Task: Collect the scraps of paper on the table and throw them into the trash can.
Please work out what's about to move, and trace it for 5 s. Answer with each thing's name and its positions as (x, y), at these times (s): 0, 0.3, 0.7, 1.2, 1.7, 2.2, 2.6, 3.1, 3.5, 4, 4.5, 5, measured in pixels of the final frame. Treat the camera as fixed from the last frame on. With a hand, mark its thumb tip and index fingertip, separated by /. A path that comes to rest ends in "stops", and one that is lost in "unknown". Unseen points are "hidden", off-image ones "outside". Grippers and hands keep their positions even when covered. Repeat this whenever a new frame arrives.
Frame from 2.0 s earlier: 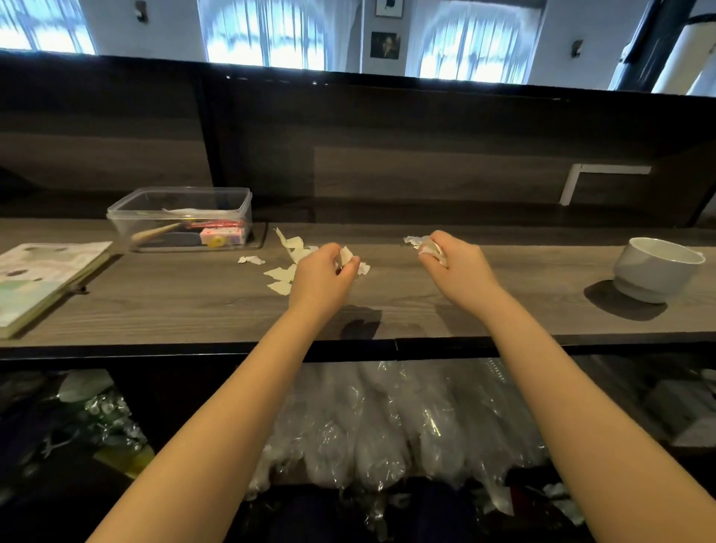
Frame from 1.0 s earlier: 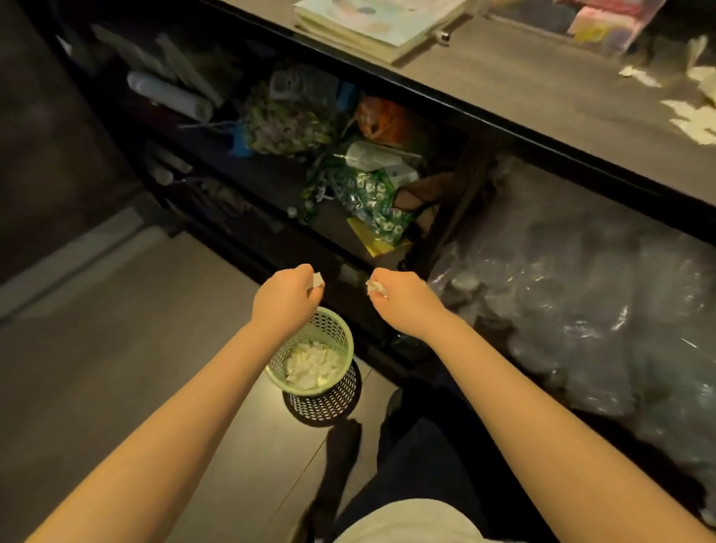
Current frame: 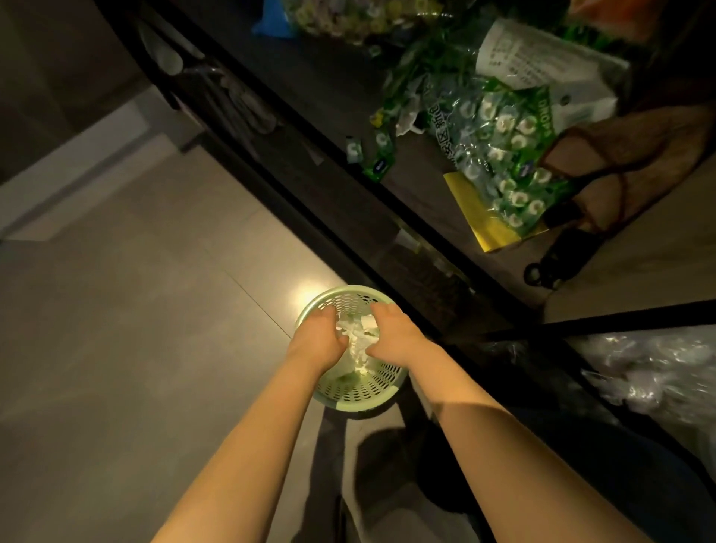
left hand: (344, 331)/(335, 312) (347, 354)/(332, 306) (356, 342)/(339, 326) (464, 378)/(430, 328) unknown
right hand: (367, 347)/(370, 303) (366, 362)/(368, 302) (385, 339)/(384, 320) (551, 385)/(537, 339) unknown

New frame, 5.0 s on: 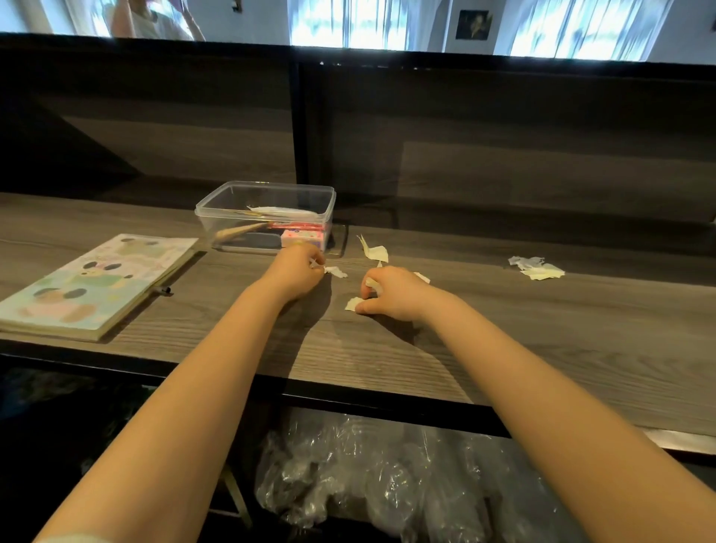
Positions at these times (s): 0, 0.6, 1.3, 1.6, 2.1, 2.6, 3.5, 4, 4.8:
cream paper scrap: hidden hidden hidden hidden (320, 432) outside hidden hidden hidden
bunch of white and cream paper scraps: (373, 286) (384, 287) (457, 252) (520, 286) (465, 437) (237, 526) outside outside outside
small white paper scrap: (335, 271) (342, 274) (336, 325) (333, 359) (323, 452) outside hidden hidden hidden
small square cream paper scrap: (354, 303) (359, 296) (432, 251) (516, 280) (457, 424) (239, 517) outside outside hidden
left hand: (320, 266)/(325, 260) (344, 268)/(330, 273) (391, 275)/(386, 278) (420, 290)/(414, 298) (349, 421)/(332, 452) outside outside outside outside
right hand: (351, 307)/(361, 297) (358, 294)/(366, 301) (435, 256)/(423, 247) (477, 281)/(478, 284) (411, 411)/(417, 433) (223, 521)/(214, 539) outside outside outside

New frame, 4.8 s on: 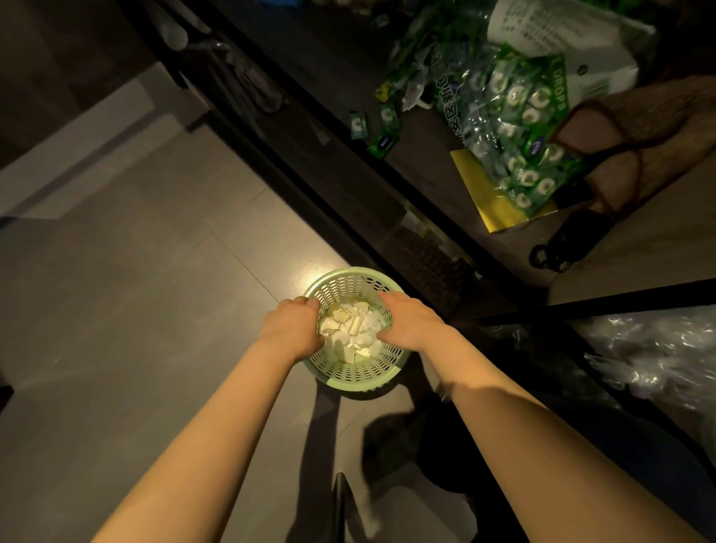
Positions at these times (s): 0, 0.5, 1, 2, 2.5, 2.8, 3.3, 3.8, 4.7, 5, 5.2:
left hand: (324, 336)/(315, 307) (353, 345)/(338, 307) (644, 491)/(591, 359) unknown
right hand: (377, 334)/(378, 291) (421, 351)/(420, 308) outside unknown

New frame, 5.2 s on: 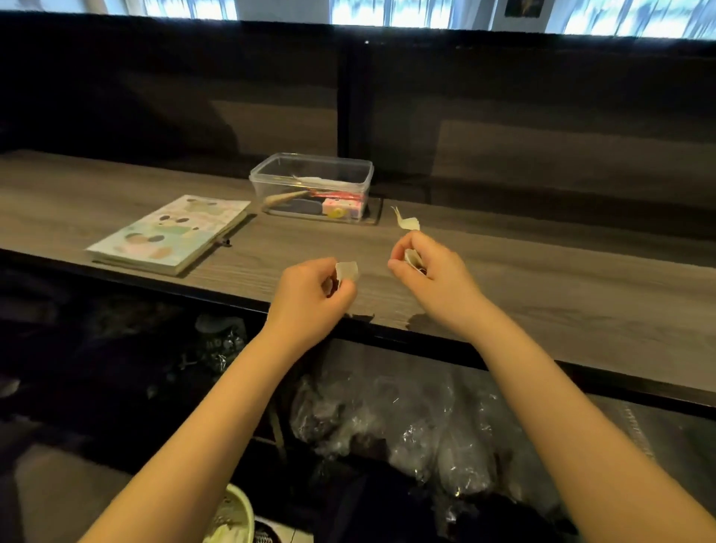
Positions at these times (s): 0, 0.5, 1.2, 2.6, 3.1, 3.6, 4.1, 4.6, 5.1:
clump of white and yellow paper scraps: (414, 260) (247, 399) (198, 472) (196, 531) hidden hidden hidden hidden hidden
angular cream paper scrap: (347, 271) (185, 412) (140, 514) hidden hidden hidden hidden hidden hidden
flat stack of cream paper scraps: (435, 258) (435, 258) (435, 258) (435, 258) (435, 258) (435, 258) (435, 258) (435, 258) (429, 282)
left hand: (348, 276)/(334, 298) (192, 407)/(162, 440) (143, 516)/(131, 532) outside/(159, 533) (174, 517)/(166, 497) (268, 429)/(260, 391) (402, 299)/(392, 269) (404, 226)/(397, 212) (419, 226)/(408, 201)
right hand: (388, 259)/(392, 264) (237, 397)/(245, 405) (201, 473)/(207, 486) (202, 519)/(198, 489) (211, 493)/(215, 463) (311, 425)/(310, 385) (448, 302)/(440, 283) (421, 263)/(423, 244) (425, 263)/(422, 261)

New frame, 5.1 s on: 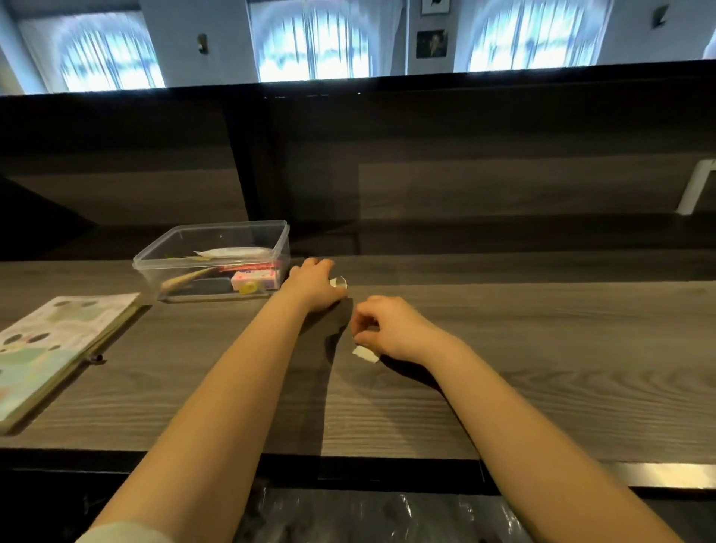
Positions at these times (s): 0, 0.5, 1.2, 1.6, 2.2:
curled cream paper scrap with a thin tail: (338, 282) (352, 293) (288, 320) (140, 468) outside
flat stack of cream paper scraps: (366, 352) (393, 315) (352, 305) (231, 449) outside
left hand: (346, 287)/(330, 259) (343, 283)/(348, 266) (269, 305)/(274, 301) (110, 454)/(111, 444) outside
right hand: (353, 337)/(350, 334) (393, 295)/(379, 278) (355, 277)/(336, 269) (243, 412)/(203, 400) outside

